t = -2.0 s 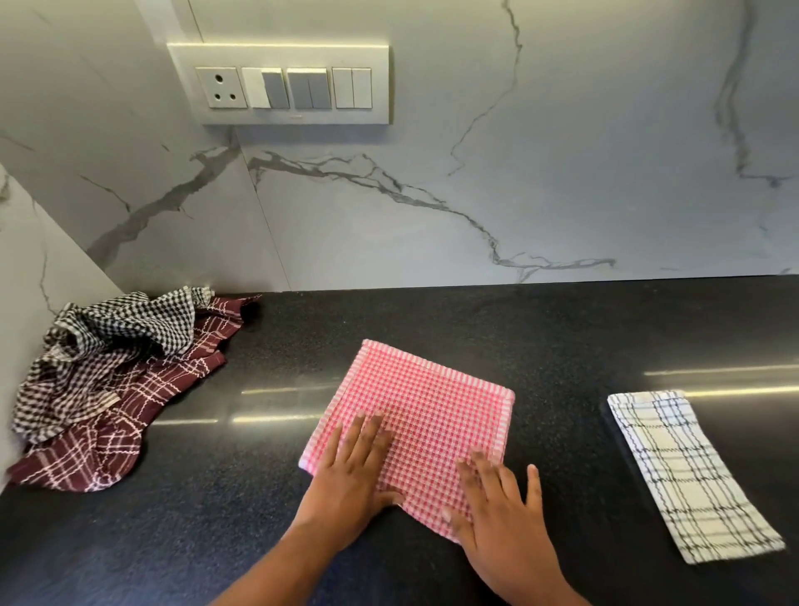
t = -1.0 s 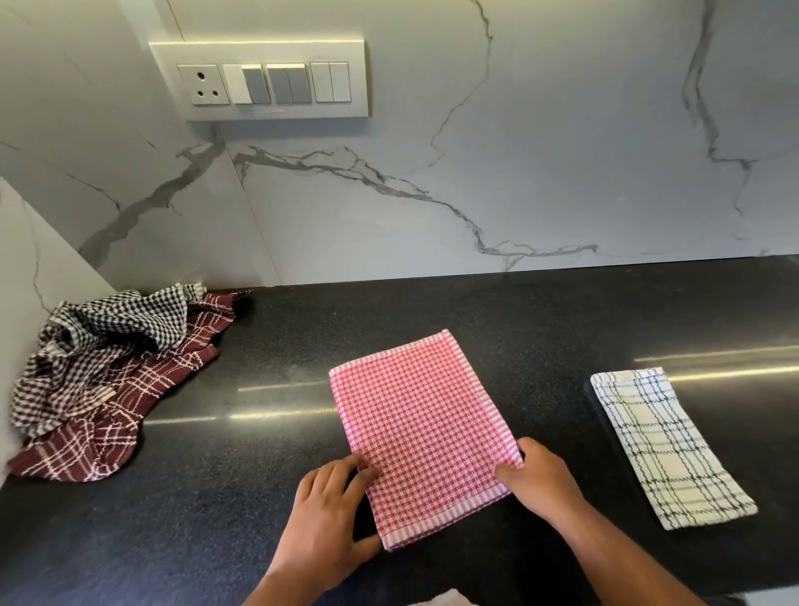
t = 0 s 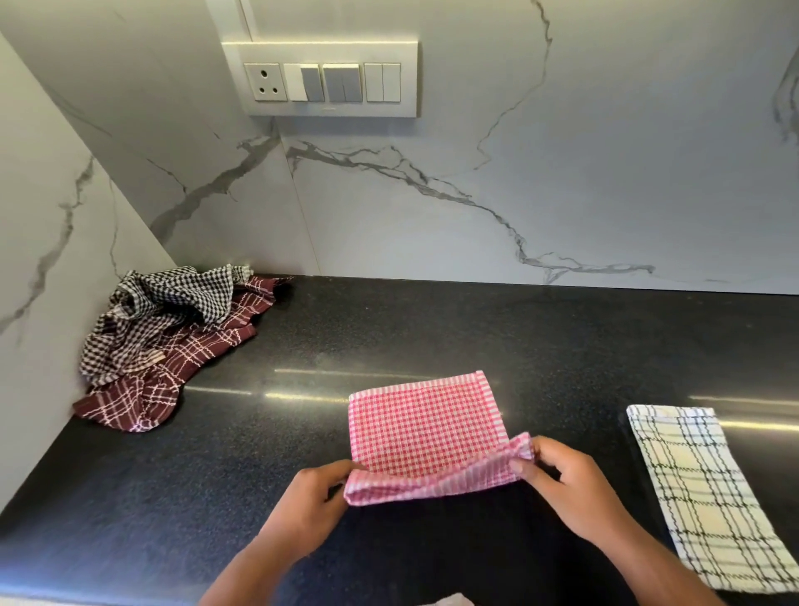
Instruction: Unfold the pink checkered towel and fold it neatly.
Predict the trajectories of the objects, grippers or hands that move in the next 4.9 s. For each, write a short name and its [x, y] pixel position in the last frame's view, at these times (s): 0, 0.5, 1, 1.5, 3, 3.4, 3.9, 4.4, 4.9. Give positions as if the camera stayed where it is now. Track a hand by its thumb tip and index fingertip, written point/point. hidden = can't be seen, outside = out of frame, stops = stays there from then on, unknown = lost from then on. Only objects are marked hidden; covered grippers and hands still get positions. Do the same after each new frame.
pink checkered towel: [428, 444] [431, 438] [422, 430] [419, 425] [411, 450] [418, 479] [615, 485] [694, 488] [688, 494]
left hand: [356, 485]/[374, 479] [359, 436]/[363, 432] [351, 430]/[365, 402] [364, 431]/[350, 383] [359, 450]/[344, 420] [369, 443]/[387, 415] [582, 398]/[613, 391] [670, 398]/[708, 401] [671, 409]/[696, 398]
right hand: [513, 464]/[505, 455] [490, 404]/[488, 397] [479, 405]/[467, 380] [474, 417]/[471, 376] [464, 467]/[482, 460] [483, 519]/[486, 467] [698, 571]/[719, 544] [786, 596]/[788, 566] [798, 597]/[782, 588]

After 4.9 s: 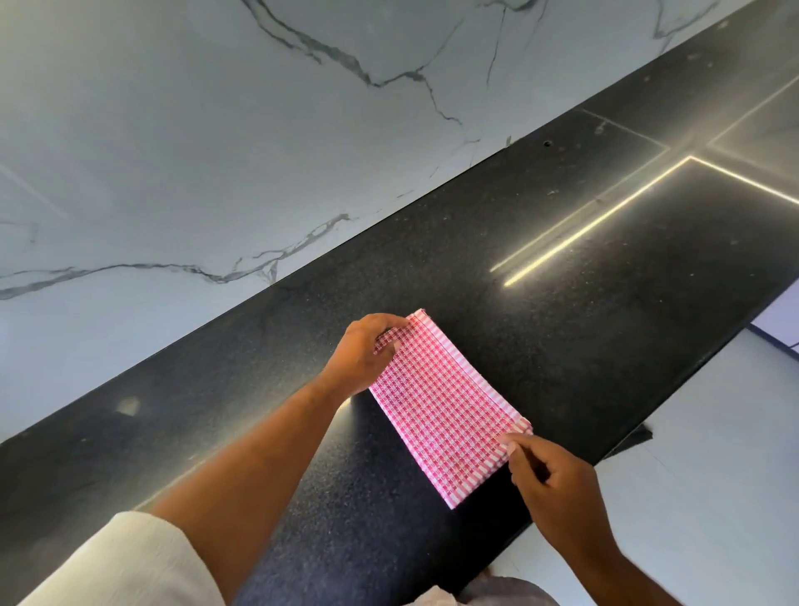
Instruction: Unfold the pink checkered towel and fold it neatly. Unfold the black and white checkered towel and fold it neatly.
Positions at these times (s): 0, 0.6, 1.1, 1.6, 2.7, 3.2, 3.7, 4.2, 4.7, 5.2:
pink checkered towel: [443, 407] [444, 387] stops
black and white checkered towel: outside outside outside outside outside outside outside [5, 439] [159, 527] [203, 529]
left hand: [398, 345]/[409, 324] [276, 480]/[241, 430] outside outside outside outside outside outside outside/[46, 604] outside/[109, 605]
right hand: [508, 458]/[509, 449] [347, 454]/[355, 380] outside/[112, 576] outside outside outside outside/[152, 591] outside outside [264, 537]/[263, 514]

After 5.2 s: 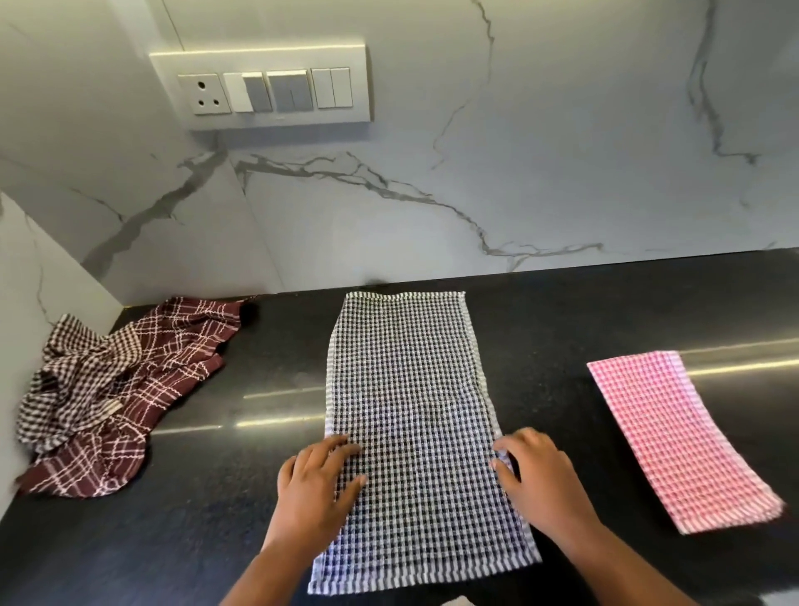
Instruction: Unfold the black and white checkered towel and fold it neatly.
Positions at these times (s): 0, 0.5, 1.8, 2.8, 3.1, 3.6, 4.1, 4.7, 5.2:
black and white checkered towel: [415, 431] [422, 433] [417, 443] [396, 401] [396, 407] [400, 411] [412, 436] [414, 444] [409, 444]
left hand: [363, 475]/[357, 445] [379, 473]/[352, 424] [342, 577]/[352, 563] [302, 355]/[303, 342] [318, 389]/[315, 362] [411, 494]/[407, 463] [368, 475]/[347, 434] [375, 502]/[355, 465] [333, 512]/[361, 492]
right hand: [494, 461]/[491, 444] [479, 424]/[482, 390] [533, 542]/[523, 536] [463, 322]/[454, 311] [456, 360]/[446, 339] [448, 433]/[442, 406] [456, 471]/[448, 458] [490, 480]/[496, 465] [507, 486]/[469, 475]

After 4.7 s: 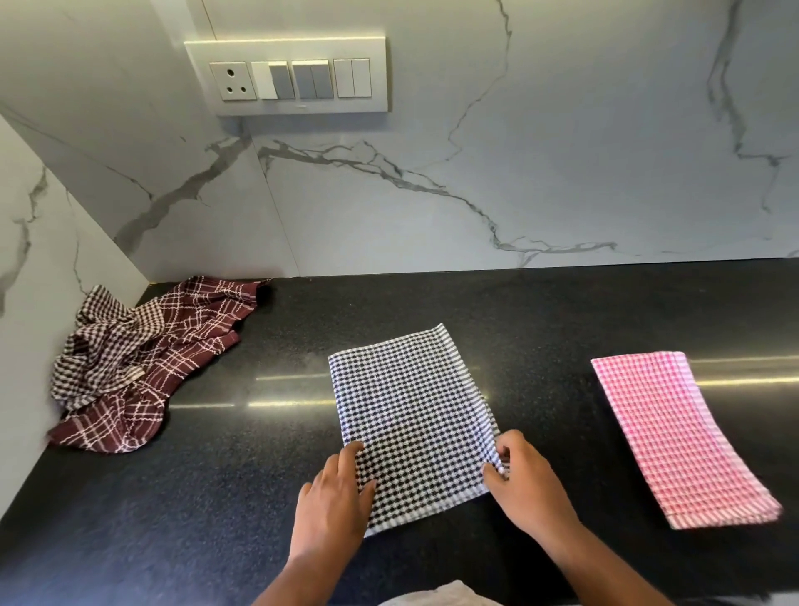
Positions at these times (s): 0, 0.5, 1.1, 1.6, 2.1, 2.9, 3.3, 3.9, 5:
black and white checkered towel: [415, 425] [409, 424] [401, 435] [403, 431] [401, 412] [393, 408] [391, 448] [548, 459] [772, 438]
left hand: [374, 476]/[357, 441] [335, 483]/[361, 466] [324, 491]/[339, 467] [338, 432]/[339, 432] [336, 408]/[335, 398] [389, 429]/[360, 377] [365, 422]/[347, 403] [466, 379]/[487, 373] [631, 365]/[647, 349]
right hand: [486, 464]/[494, 450] [502, 469]/[466, 456] [485, 471]/[475, 458] [472, 402]/[469, 410] [468, 384]/[469, 374] [429, 410]/[443, 372] [441, 448]/[463, 425] [571, 480]/[568, 448] [762, 467]/[763, 440]

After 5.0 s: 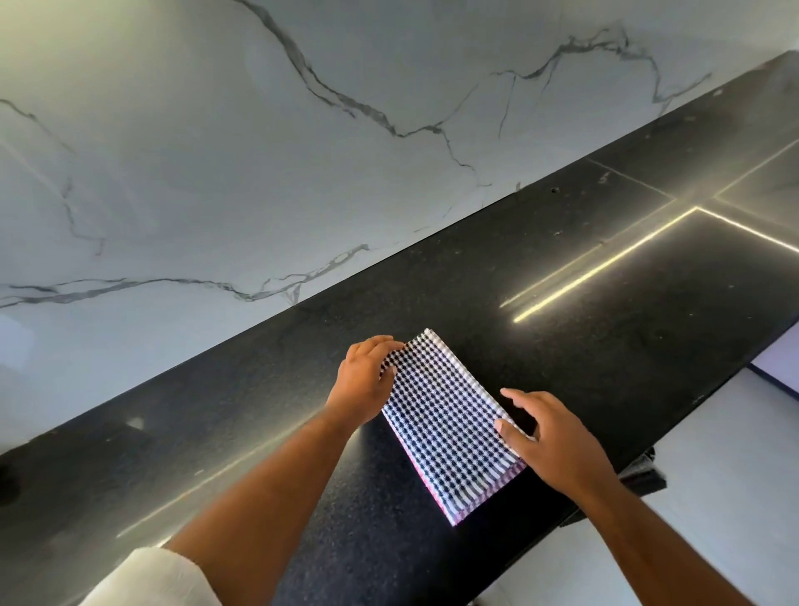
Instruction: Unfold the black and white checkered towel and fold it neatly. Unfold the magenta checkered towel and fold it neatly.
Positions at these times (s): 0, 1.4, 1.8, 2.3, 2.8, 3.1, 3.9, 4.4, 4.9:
magenta checkered towel: outside outside outside outside outside outside [83, 564] outside [86, 602]
left hand: [390, 369]/[400, 346] outside outside outside outside outside outside outside/[24, 577] outside
right hand: [500, 423]/[503, 390] outside outside outside outside outside [112, 596]/[86, 586] [43, 581]/[59, 582] [164, 529]/[147, 527]

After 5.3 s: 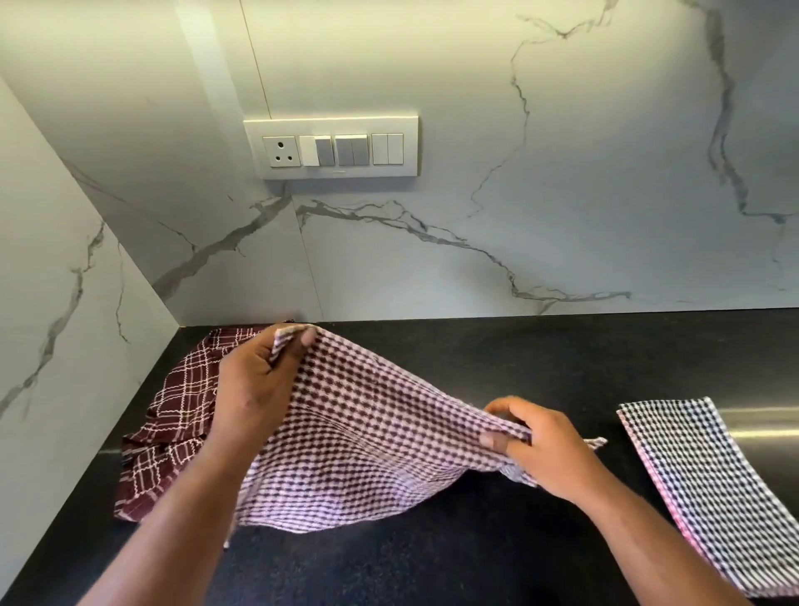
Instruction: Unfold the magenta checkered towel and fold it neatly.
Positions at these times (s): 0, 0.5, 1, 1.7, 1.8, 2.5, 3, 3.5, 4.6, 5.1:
magenta checkered towel: [368, 437] [380, 395] [473, 449] [456, 437] [443, 439] [426, 459] [417, 457] [410, 452] [400, 470] [403, 461]
left hand: [310, 331]/[319, 332] [342, 245]/[338, 247] [406, 349]/[393, 328] [395, 473]/[392, 450] [368, 461]/[361, 453] [349, 522]/[330, 481] [342, 558]/[364, 516] [355, 554]/[371, 539] [321, 414]/[318, 424] [330, 407]/[326, 420]
right hand: [482, 433]/[487, 426] [486, 484]/[481, 485] [563, 520]/[552, 524] [535, 501]/[519, 501] [534, 499]/[521, 500] [510, 530]/[504, 536] [526, 522]/[480, 500] [511, 533]/[482, 519] [462, 408]/[458, 409] [466, 404]/[462, 408]

